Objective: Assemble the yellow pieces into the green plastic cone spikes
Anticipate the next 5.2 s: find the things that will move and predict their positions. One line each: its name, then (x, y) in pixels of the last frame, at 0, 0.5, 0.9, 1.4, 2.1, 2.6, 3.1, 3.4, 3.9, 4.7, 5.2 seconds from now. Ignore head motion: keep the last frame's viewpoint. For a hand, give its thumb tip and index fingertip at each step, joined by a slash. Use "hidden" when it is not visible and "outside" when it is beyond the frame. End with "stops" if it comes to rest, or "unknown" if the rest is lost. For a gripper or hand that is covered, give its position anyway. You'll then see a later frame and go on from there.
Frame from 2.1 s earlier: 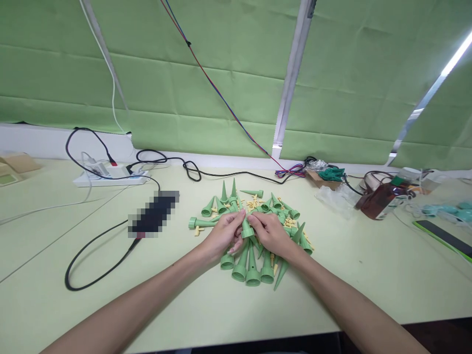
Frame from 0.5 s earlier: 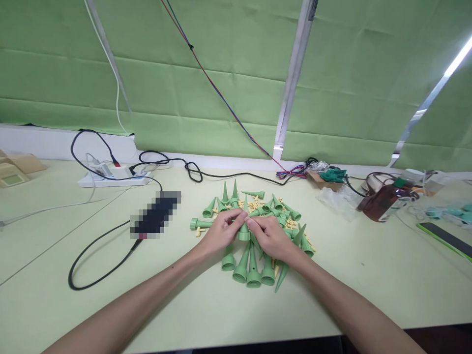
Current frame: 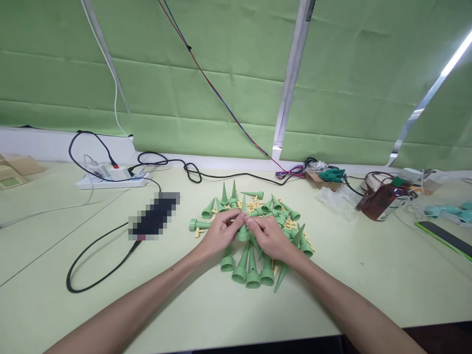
green plastic cone spike: (243, 229) (242, 228) (243, 229) (245, 231) (241, 218) (241, 218) (243, 218) (243, 218) (241, 219) (244, 225) (244, 225)
left hand: (247, 215)/(236, 229) (246, 213)/(237, 229) (248, 215)/(234, 230) (248, 218)/(233, 231) (242, 208)/(243, 220) (247, 211)/(252, 216) (249, 213)/(247, 225) (249, 214)/(245, 226) (247, 208)/(240, 221) (245, 206)/(242, 215) (245, 206)/(242, 216)
right hand: (246, 220)/(259, 235) (247, 218)/(261, 234) (248, 218)/(261, 235) (250, 216)/(261, 239) (243, 223)/(255, 232) (244, 228)/(254, 238) (245, 229)/(255, 237) (244, 229)/(253, 237) (241, 225)/(254, 235) (247, 210)/(242, 236) (248, 211)/(245, 235)

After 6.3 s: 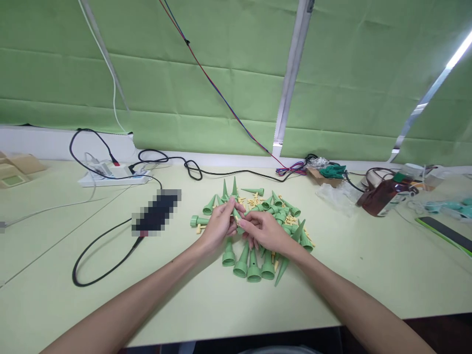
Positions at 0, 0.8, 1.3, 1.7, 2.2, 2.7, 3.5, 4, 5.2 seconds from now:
green plastic cone spike: (238, 216) (239, 227) (239, 231) (242, 234) (242, 234) (242, 234) hidden hidden hidden
small yellow plastic valve: (238, 221) (245, 225) (246, 231) (248, 228) (248, 228) (248, 228) hidden hidden hidden
left hand: (237, 198)/(243, 210) (248, 206)/(243, 213) (248, 214)/(243, 201) (248, 213)/(247, 203) (246, 213)/(245, 209) (245, 213)/(247, 214) (250, 221)/(252, 222) (247, 219)/(248, 220) (243, 215)/(243, 218)
right hand: (238, 221)/(245, 232) (258, 198)/(256, 210) (258, 209)/(254, 209) (257, 210)/(253, 210) (258, 207)/(255, 212) (257, 207)/(257, 214) (258, 211)/(253, 203) (250, 206)/(249, 209) (257, 212)/(250, 206)

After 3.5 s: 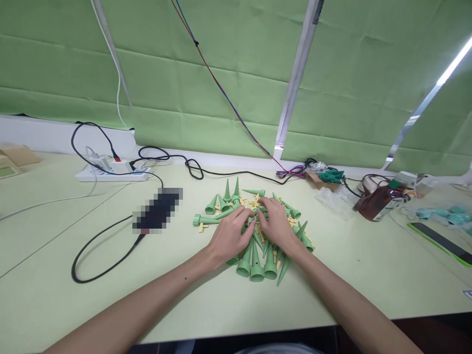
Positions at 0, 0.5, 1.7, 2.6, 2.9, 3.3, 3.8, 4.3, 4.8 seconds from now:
left hand: (254, 220)/(256, 222) (251, 219)/(252, 220) (246, 215)/(246, 217) (246, 221)/(249, 216) (247, 219)/(251, 214) (250, 221)/(250, 216) (249, 218)/(245, 209) (246, 208)/(241, 211) (248, 207)/(242, 211)
right hand: (261, 211)/(256, 203) (252, 207)/(250, 209) (260, 212)/(254, 206) (259, 212)/(256, 213) (257, 216)/(255, 212) (260, 213)/(257, 213) (261, 211)/(257, 214) (261, 210)/(257, 212) (257, 213)/(254, 215)

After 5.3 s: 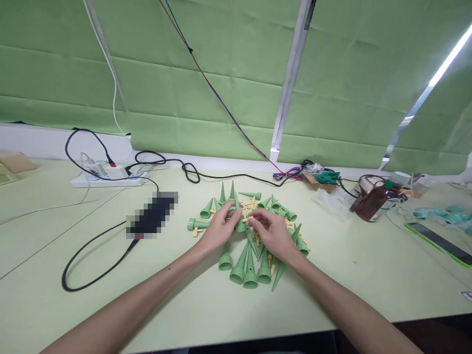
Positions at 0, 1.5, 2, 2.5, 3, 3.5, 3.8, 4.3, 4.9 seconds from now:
left hand: (245, 210)/(244, 213) (248, 215)/(246, 225) (250, 214)/(243, 226) (248, 214)/(246, 221) (252, 216)/(249, 223) (247, 212)/(239, 223) (249, 214)/(244, 223) stops
right hand: (251, 219)/(247, 219) (248, 220)/(251, 232) (250, 214)/(258, 236) (250, 219)/(247, 224) (250, 216)/(257, 234) (249, 219)/(247, 223) (250, 218)/(252, 229) (251, 215)/(256, 232) (248, 221)/(247, 227)

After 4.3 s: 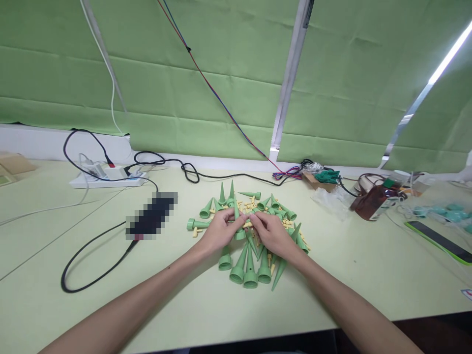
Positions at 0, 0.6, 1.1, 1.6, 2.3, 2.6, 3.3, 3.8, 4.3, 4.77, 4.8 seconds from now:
right hand: (250, 215)/(255, 231) (247, 221)/(247, 226) (249, 216)/(258, 234) (247, 224)/(245, 226) (246, 220)/(256, 237) (247, 218)/(255, 238) (247, 224)/(250, 232) (247, 223)/(256, 234) (246, 223)/(255, 236) (248, 219)/(255, 234) (249, 218)/(255, 234)

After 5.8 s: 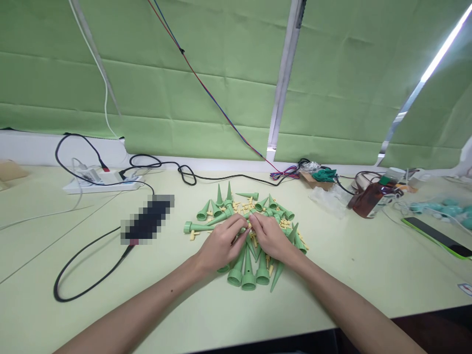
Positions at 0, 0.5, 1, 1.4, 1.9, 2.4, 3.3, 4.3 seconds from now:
left hand: (245, 232)/(250, 233) (242, 234)/(249, 236) (243, 236)/(248, 240) (243, 236)/(248, 239) (244, 236)/(248, 240) (245, 228)/(248, 228) (240, 232)/(249, 223) (242, 234)/(252, 216)
right hand: (249, 216)/(257, 231) (249, 216)/(256, 232) (249, 217)/(255, 232) (248, 218)/(255, 232) (248, 218)/(255, 232) (254, 210)/(261, 228) (243, 228)/(243, 226) (246, 230)/(247, 233)

